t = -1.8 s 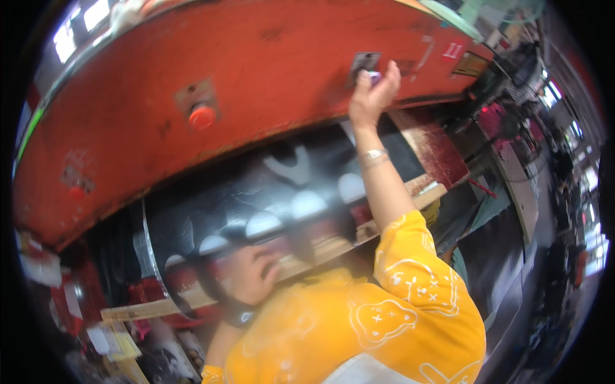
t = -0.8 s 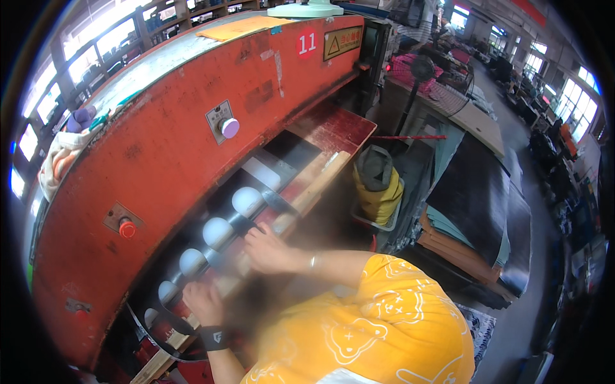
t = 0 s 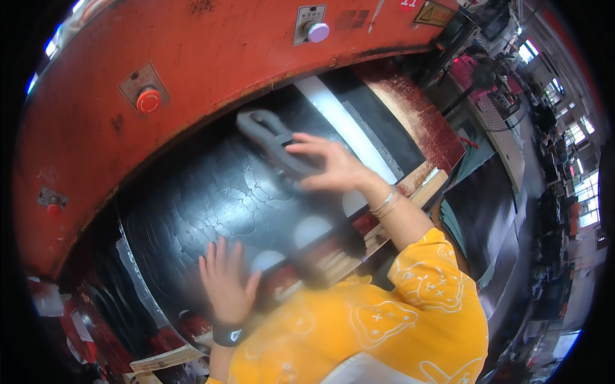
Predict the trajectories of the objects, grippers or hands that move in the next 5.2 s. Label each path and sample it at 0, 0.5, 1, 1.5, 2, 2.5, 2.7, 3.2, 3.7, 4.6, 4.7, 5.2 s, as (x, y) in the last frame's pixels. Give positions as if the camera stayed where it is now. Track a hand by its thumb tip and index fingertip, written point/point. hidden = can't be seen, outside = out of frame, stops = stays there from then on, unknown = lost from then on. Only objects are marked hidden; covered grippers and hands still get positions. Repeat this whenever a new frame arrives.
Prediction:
grey sole-shaped cutting die: (277, 146) (304, 137) (308, 140) (312, 143) (317, 146) (329, 172) (367, 182) (234, 251) (214, 277) hidden hidden hidden
black rubber sheet with sole cutouts: (235, 197) (245, 209) (256, 236) (257, 226) (248, 223) (267, 251) (270, 262) (287, 283) (283, 276) (257, 245) (260, 238) (266, 220)
red sliding press table with white cutting board: (255, 206) (255, 206) (268, 230) (262, 218) (256, 226) (268, 244) (268, 244) (268, 244) (268, 244) (252, 221) (252, 211) (263, 202)
left hand: (254, 272)/(238, 244) (253, 287)/(243, 274) (255, 293)/(248, 292) (251, 285)/(240, 279) (260, 288)/(245, 280) (219, 256)/(193, 230) (240, 269)/(213, 242) (304, 322)/(275, 304) (301, 323)/(276, 307) (175, 303)/(160, 292) (166, 296)/(152, 284) (155, 289)/(142, 278)
right hand: (304, 187)/(288, 148) (319, 144)/(319, 120) (355, 81)/(399, 57) (366, 192)/(371, 187) (376, 193)/(385, 193) (333, 209)/(330, 170) (369, 209)/(358, 172) (282, 287)/(240, 273) (250, 295)/(215, 297) (338, 63)/(376, 44) (358, 87)/(384, 67) (371, 169)/(366, 164)

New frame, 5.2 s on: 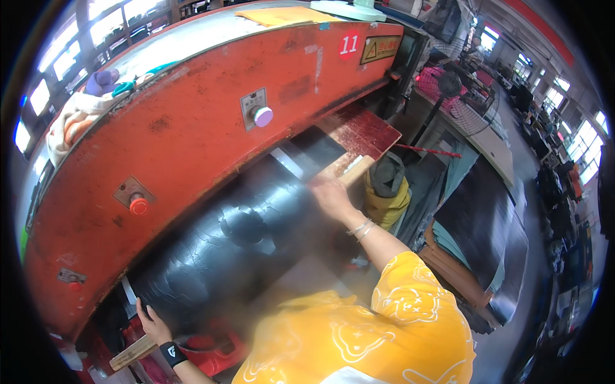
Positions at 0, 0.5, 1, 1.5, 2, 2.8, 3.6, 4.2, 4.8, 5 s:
grey sole-shaped cutting die: hidden (161, 234) (168, 258) (226, 198) (211, 174) (211, 174) (211, 174) (236, 198) (356, 170) (356, 170)
black rubber sheet with sole cutouts: (231, 245) (221, 258) (229, 262) (224, 269) (221, 258) (211, 225) (223, 234) (239, 261) (247, 260) (254, 260)
red sliding press table with white cutting board: (235, 235) (215, 252) (219, 254) (219, 254) (219, 254) (220, 225) (225, 229) (245, 248) stops
left hand: (147, 306)/(136, 297) (161, 320)/(148, 312) (180, 300)/(148, 285) (178, 307)/(156, 292) (155, 320)/(139, 309) (134, 279)/(123, 273) (150, 303)/(138, 297) (197, 311)/(178, 293) (186, 365)/(171, 359) (164, 350)/(155, 343)
right hand: (315, 189)/(312, 187) (296, 176)/(299, 173) (189, 264)/(164, 242) (258, 204)/(226, 184) (260, 164)/(252, 136) (290, 139)/(299, 134) (317, 182)/(321, 181) (260, 212)/(243, 178) (367, 198)/(373, 196) (349, 220)/(357, 226)

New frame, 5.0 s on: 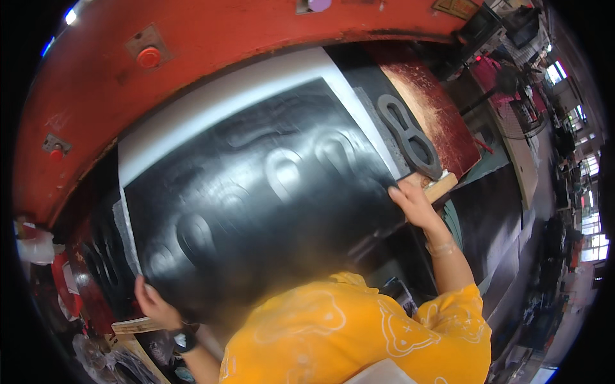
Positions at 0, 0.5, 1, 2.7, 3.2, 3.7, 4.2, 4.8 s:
black rubber sheet with sole cutouts: (264, 197) (270, 176) (269, 194) (221, 221) (219, 224) (223, 218) (216, 230) (215, 226)
stack of black rubber soles: hidden (326, 166) (314, 102) (115, 214) (202, 273) (205, 250) (107, 220) (136, 266)
left hand: (141, 281)/(134, 271) (289, 213)/(293, 187) (312, 116)/(305, 115) (95, 251)/(72, 231) (224, 311)/(231, 300) (236, 300)/(230, 262) (96, 241)/(75, 224) (138, 292)/(128, 274)
right hand: (386, 186)/(390, 195) (379, 187)/(370, 198) (395, 197)/(394, 192) (242, 293)/(243, 294) (250, 297)/(251, 299) (240, 259)/(237, 270) (248, 265)/(241, 248) (227, 297)/(225, 288)

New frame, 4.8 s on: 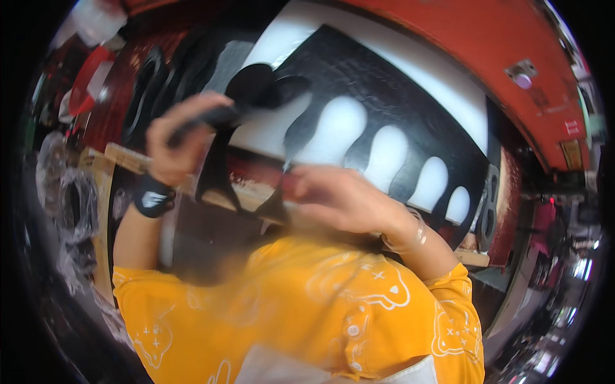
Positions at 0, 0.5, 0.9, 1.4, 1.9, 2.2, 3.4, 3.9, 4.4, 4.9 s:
black rubber sheet with sole cutouts: (360, 144) (370, 153) (371, 180) stops
stack of black rubber soles: (235, 104) outside (330, 124) (326, 137) (438, 70) (426, 183) (413, 116) (413, 144) (410, 146) (407, 145)
left hand: (207, 129)/(214, 103) outside (350, 173)/(360, 132) (318, 177)/(350, 142) (412, 90)/(434, 67) (422, 223)/(455, 195) (388, 89)/(388, 62) (369, 133)/(387, 97) (370, 126)/(399, 84) (363, 130)/(390, 94)
right hand: (311, 212)/(313, 201) (348, 212)/(366, 179) (456, 164)/(463, 149) (437, 176)/(447, 164) (482, 172)/(474, 165) (499, 196)/(496, 186) (416, 198)/(437, 147) (444, 177)/(452, 147) (432, 177)/(449, 146) (427, 177)/(441, 142)

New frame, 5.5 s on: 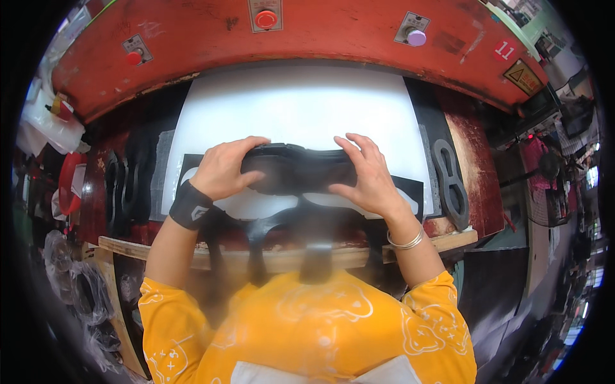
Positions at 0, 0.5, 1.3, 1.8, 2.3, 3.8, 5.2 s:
black rubber sheet with sole cutouts: (300, 209) (300, 209) (300, 209) (300, 209) (300, 209) (300, 209) (268, 177)
stack of black rubber soles: (298, 168) (305, 165) (304, 171) (303, 174) (341, 136) (121, 163) hidden
left hand: (259, 173)/(263, 145) (268, 171)/(263, 151) (269, 186)/(276, 165) (263, 177)/(270, 162) (260, 136)/(217, 79) (108, 188)/(131, 191) (160, 156)/(150, 145)
right hand: (340, 179)/(342, 144) (308, 189)/(308, 163) (346, 159)/(336, 131) (343, 192)/(333, 166) (360, 131)/(339, 120) (397, 118)/(382, 117) (425, 261)/(431, 271)

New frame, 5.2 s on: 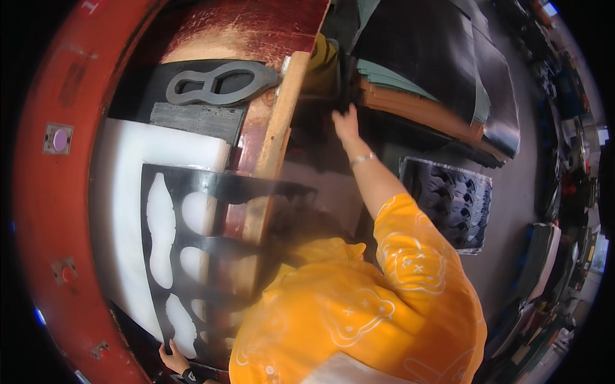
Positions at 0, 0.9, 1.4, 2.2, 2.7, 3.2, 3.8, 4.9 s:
black rubber sheet with sole cutouts: (197, 254) (298, 266) (527, 193) (407, 202) (407, 202) (407, 202) (407, 202) hidden
uncut black rubber sheet: (423, 48) (423, 48) (423, 48) (423, 48) (423, 48) (423, 48) (426, 37) (505, 70)
left hand: (169, 341)/(162, 344) (103, 315)/(86, 305) (555, 66)/(557, 64) (405, 155)/(412, 158) (393, 165)/(390, 155) (385, 52)/(374, 36) (375, 39)/(360, 31) (479, 111)/(496, 94)
right hand: (333, 110)/(351, 103) (414, 260)/(411, 247) (549, 276)/(547, 273) (393, 263)/(404, 260) (400, 238)/(397, 242) (487, 140)/(486, 137) (463, 133)/(465, 133) (532, 44)/(530, 37)

